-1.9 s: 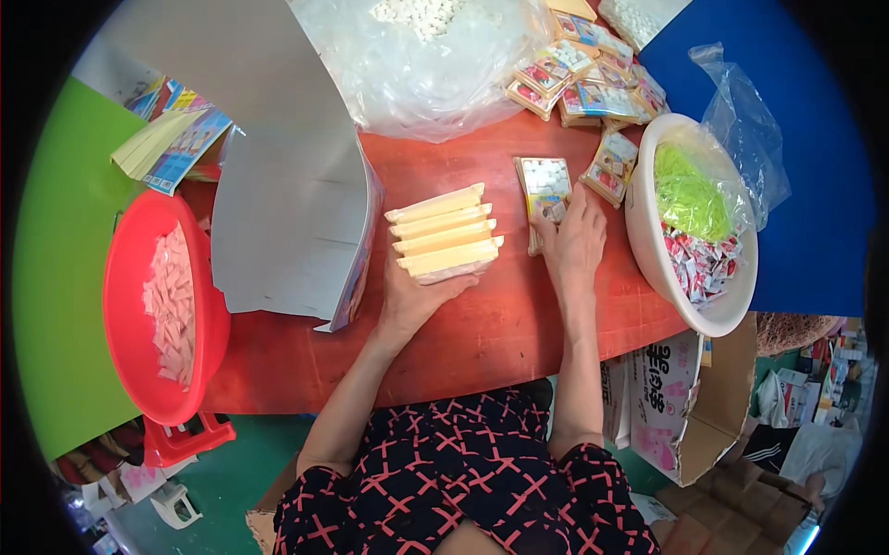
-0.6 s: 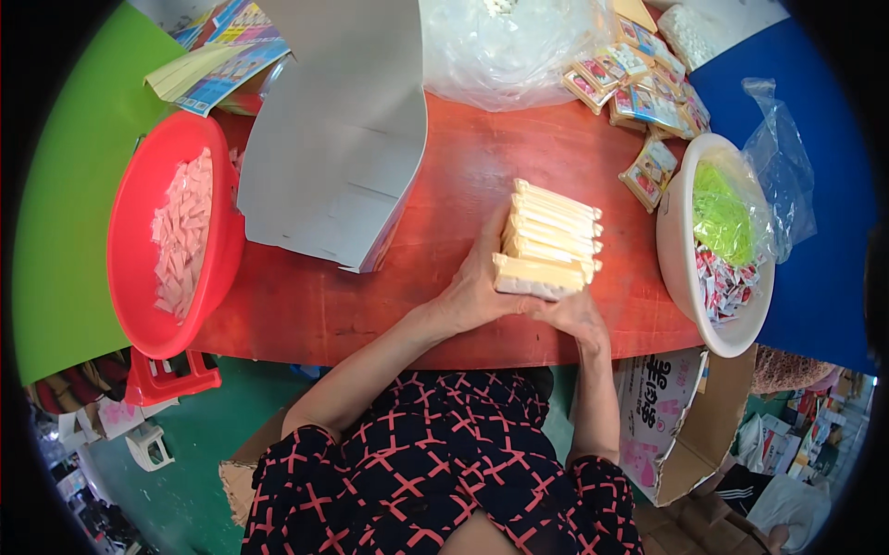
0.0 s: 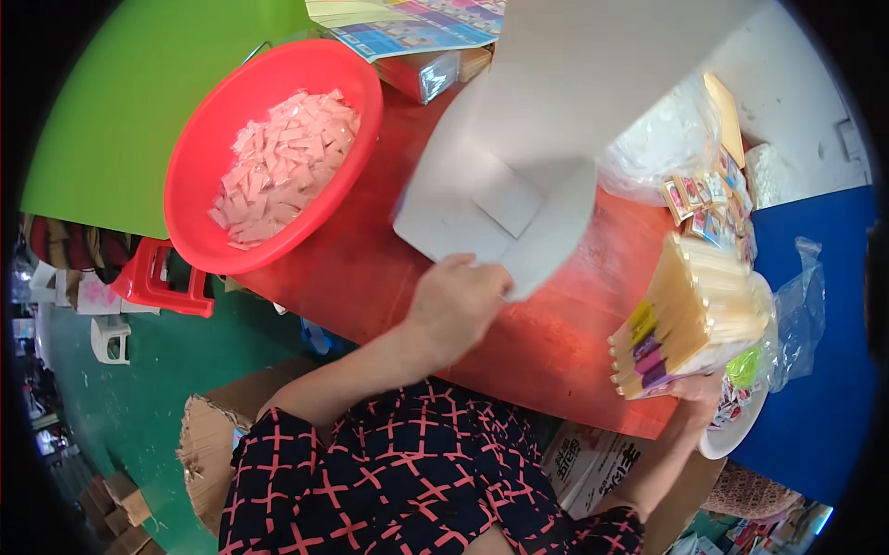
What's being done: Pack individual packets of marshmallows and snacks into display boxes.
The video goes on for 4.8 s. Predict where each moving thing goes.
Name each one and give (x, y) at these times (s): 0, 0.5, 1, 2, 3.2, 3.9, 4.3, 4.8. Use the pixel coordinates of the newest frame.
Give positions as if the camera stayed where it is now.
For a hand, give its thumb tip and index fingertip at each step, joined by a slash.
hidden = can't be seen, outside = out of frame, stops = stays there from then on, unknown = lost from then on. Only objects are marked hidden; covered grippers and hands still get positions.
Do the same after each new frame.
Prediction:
cardboard display box: (507, 180) (563, 250) (581, 237) (553, 229) (528, 206) (530, 193) (523, 184) (461, 127)
stack of marshmallow packets: (688, 316) (585, 233) (558, 231) (535, 213) (516, 179) (511, 174) (474, 133) (474, 133)
left hand: (503, 310)/(503, 279) (517, 306)/(529, 258) (502, 341)/(528, 274) (498, 306)/(495, 276) (493, 255)/(488, 213) (495, 268)/(502, 221) (487, 262)/(497, 226) (417, 212)/(416, 183)
right hand: (660, 390)/(699, 310) (592, 258)/(587, 225) (554, 253)/(548, 244) (546, 241)/(530, 177) (522, 217)/(496, 154) (513, 216)/(512, 179) (508, 248)/(506, 250) (681, 189)/(692, 187)

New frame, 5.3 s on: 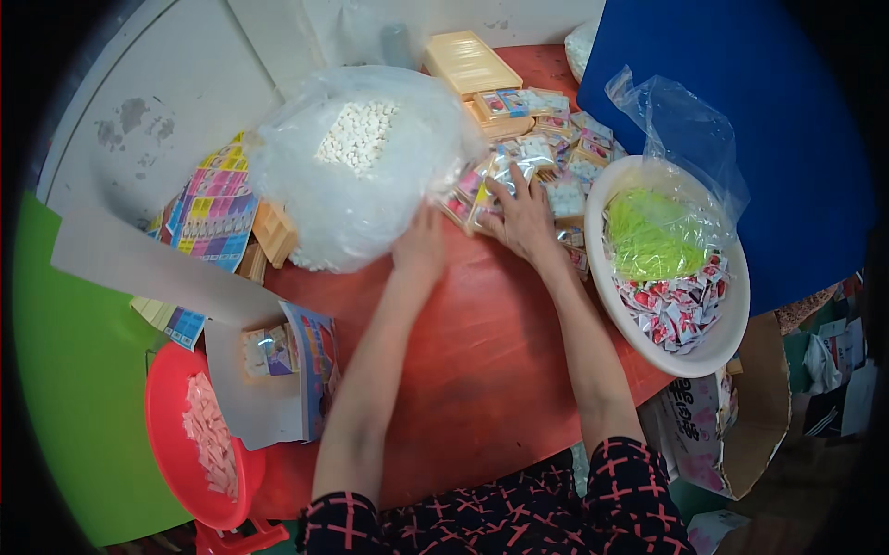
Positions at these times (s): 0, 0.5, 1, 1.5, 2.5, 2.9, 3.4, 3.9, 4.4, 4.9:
stack of marshmallow packets: hidden hidden hidden hidden (416, 355) (423, 360) (442, 359) (465, 303) (440, 339) (416, 352)
yellow-label marshmallow packet: hidden (476, 275) (476, 275) (407, 408) (416, 353) (424, 360) hidden hidden hidden hidden
blue-label marshmallow packet: hidden (531, 254) (515, 322) (501, 369) (472, 368) (452, 344) (448, 360) (465, 311) (440, 340) hidden
purple-label marshmallow packet: hidden (518, 166) (505, 237) (491, 280) (491, 280) (491, 280) (491, 280) (484, 305) (476, 329) hidden
yellow-label marshmallow packet: (571, 250) (571, 250) (571, 250) (571, 250) (571, 250) (571, 250) (571, 250) (571, 250) (565, 274) (490, 373)
left hand: (437, 235)/(428, 208) (473, 187)/(468, 184) (523, 259)/(517, 229) (442, 385)/(420, 343) (428, 358)/(395, 324) (438, 363)/(412, 338) (424, 363)/(405, 340) (467, 317)/(458, 282) (452, 342)/(434, 311) (438, 387)/(399, 328)
right hand: (477, 216)/(487, 178) (498, 301)/(510, 244) (518, 354)/(535, 303) (518, 383)/(559, 337) (486, 387)/(491, 348) (461, 371)/(458, 334) (484, 370)/(477, 338) (501, 313)/(490, 271) (542, 306)/(562, 270) (478, 402)/(490, 338)

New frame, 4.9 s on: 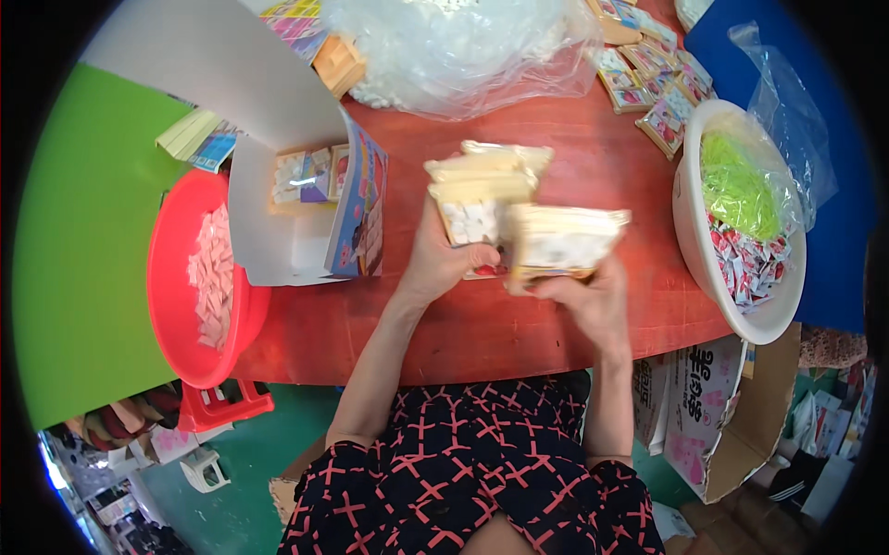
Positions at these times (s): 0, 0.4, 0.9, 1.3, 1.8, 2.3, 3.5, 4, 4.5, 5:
cardboard display box: (301, 191) (301, 191) (301, 191) (301, 191) (301, 191) (345, 197) (372, 184) (361, 182) (375, 168) (376, 166)
stack of marshmallow packets: (479, 205) (533, 265) (549, 263) (558, 260) (603, 242) (381, 233) (385, 159) (353, 204) (352, 217) (330, 208)
left hand: (497, 249)/(465, 177) (522, 356)/(487, 203) (550, 314)/(505, 234) (559, 320)/(507, 233) (463, 325)/(403, 271) (447, 283)/(437, 273) (378, 199)/(374, 188) (439, 280)/(423, 266) (436, 275)/(428, 262) (438, 273)/(438, 262)
right hand: (536, 280)/(563, 215) (505, 308)/(562, 198) (529, 311)/(535, 261) (532, 313)/(544, 263) (592, 321)/(603, 232) (401, 276)/(400, 236) (411, 146)/(402, 163) (347, 213)/(376, 206) (340, 244)/(370, 234) (309, 233)/(339, 221)

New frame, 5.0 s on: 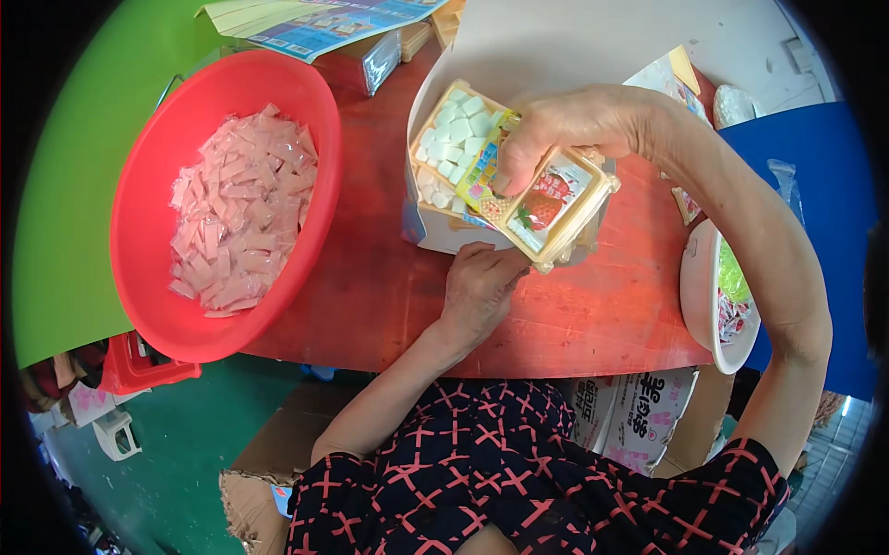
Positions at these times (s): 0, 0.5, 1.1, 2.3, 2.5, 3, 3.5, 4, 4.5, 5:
stack of marshmallow packets: (456, 155) (456, 155) (456, 155) (494, 152) (488, 146) (490, 131) (493, 136) (495, 134) (503, 141) (516, 136)
stack of marshmallow packets: (511, 173) (494, 166) (498, 191) (488, 212) (485, 211) (500, 211) (499, 202) (494, 202) (494, 205) (502, 204)
left hand: (518, 268)/(528, 259) (517, 282)/(538, 259) (508, 274)/(526, 256) (469, 128)/(471, 128) (461, 134)/(466, 130) (444, 151)/(448, 139) (438, 139)/(448, 130) (422, 142)/(436, 133) (446, 141)/(454, 134) (445, 136)/(455, 128)
right hand: (498, 192)/(488, 187) (492, 196)/(471, 185) (506, 227)/(473, 200) (510, 256)/(483, 221) (507, 253)/(486, 216) (540, 232)/(505, 196) (516, 217)/(477, 175) (513, 233)/(455, 184) (511, 243)/(465, 190) (506, 234)/(470, 186)

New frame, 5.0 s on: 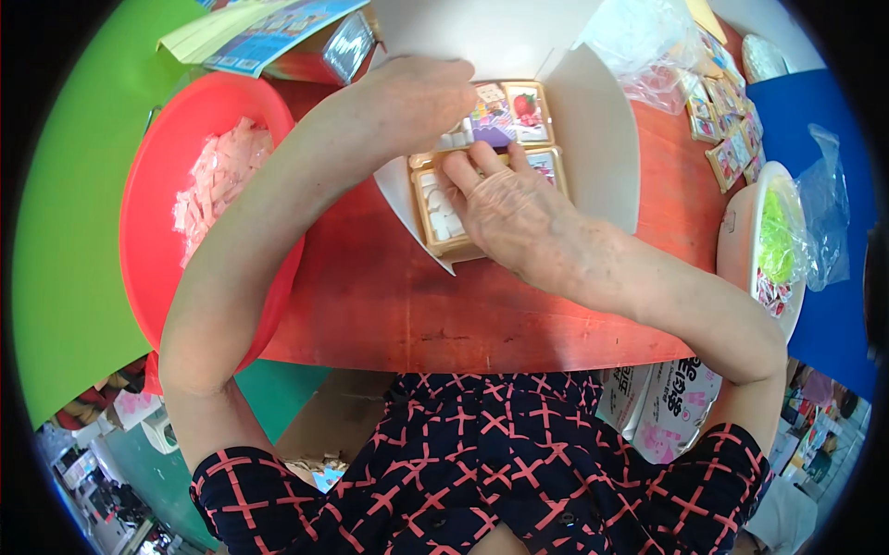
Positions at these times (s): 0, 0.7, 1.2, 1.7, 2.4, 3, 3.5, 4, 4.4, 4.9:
cardboard display box: (503, 139) (448, 121) (392, 110) (394, 127) stops
stack of marshmallow packets: hidden hidden hidden hidden (559, 220) (592, 191) (626, 192) (616, 200) (609, 208) (596, 192)
pink-label marshmallow packet: hidden hidden hidden hidden (660, 266) (664, 154) (688, 190) (644, 207) (609, 208) hidden
pink-label marshmallow packet: hidden hidden (709, 117) (709, 117) (709, 117) (686, 153) (663, 186) hidden hidden hidden
left hand: (426, 119)/(436, 108) (484, 221)/(482, 119) (415, 210)/(428, 124) (453, 195)/(430, 117) (568, 247)/(554, 176) (590, 183)/(584, 172) (642, 203)/(619, 175) (586, 189)/(579, 175) (634, 220)/(617, 194) (598, 223)/(589, 182)
right hand: (507, 220)/(460, 172) (558, 203)/(568, 160) (565, 165)/(584, 133) (700, 115)/(721, 118) (653, 267)/(706, 244) (680, 158)/(678, 161) (690, 199)/(683, 197) (660, 214)/(655, 194) (615, 229)/(624, 207) (703, 47)/(726, 54)

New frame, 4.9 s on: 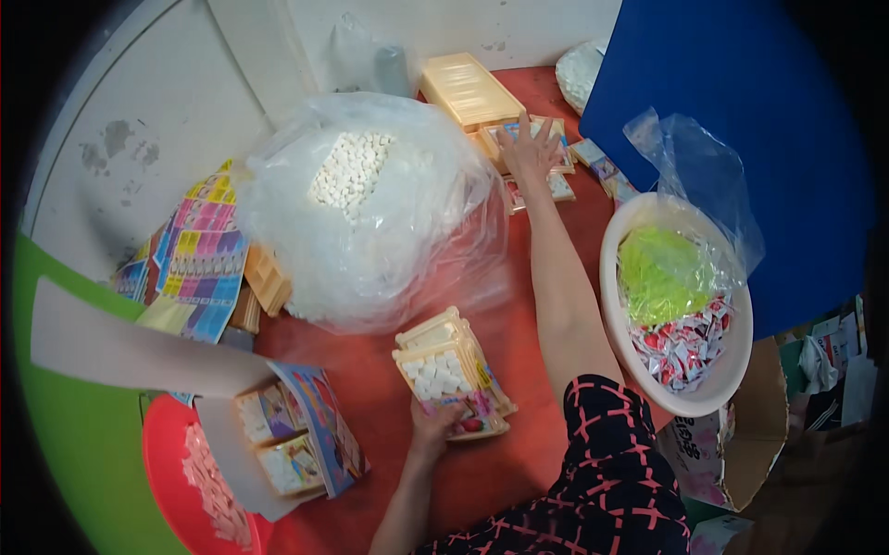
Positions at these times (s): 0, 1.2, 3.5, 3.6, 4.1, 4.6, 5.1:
stack of marshmallow packets: (451, 377) (451, 375) (457, 443) (464, 450) (488, 431) (492, 409) (529, 411)
bunch of marshmallow packets: (531, 143) (482, 286) (448, 316) stops
left hand: (461, 405)/(445, 370) (469, 405)/(449, 370) (471, 520)/(403, 411) (488, 528)/(393, 422) (503, 484)/(423, 433) (524, 467)/(432, 415) (531, 479)/(509, 444)
right hand: (503, 133)/(528, 115) (537, 213)/(547, 212) (461, 498)/(452, 422) (465, 497)/(459, 423) (485, 468)/(476, 444) (476, 457)/(478, 404) (535, 452)/(507, 382)

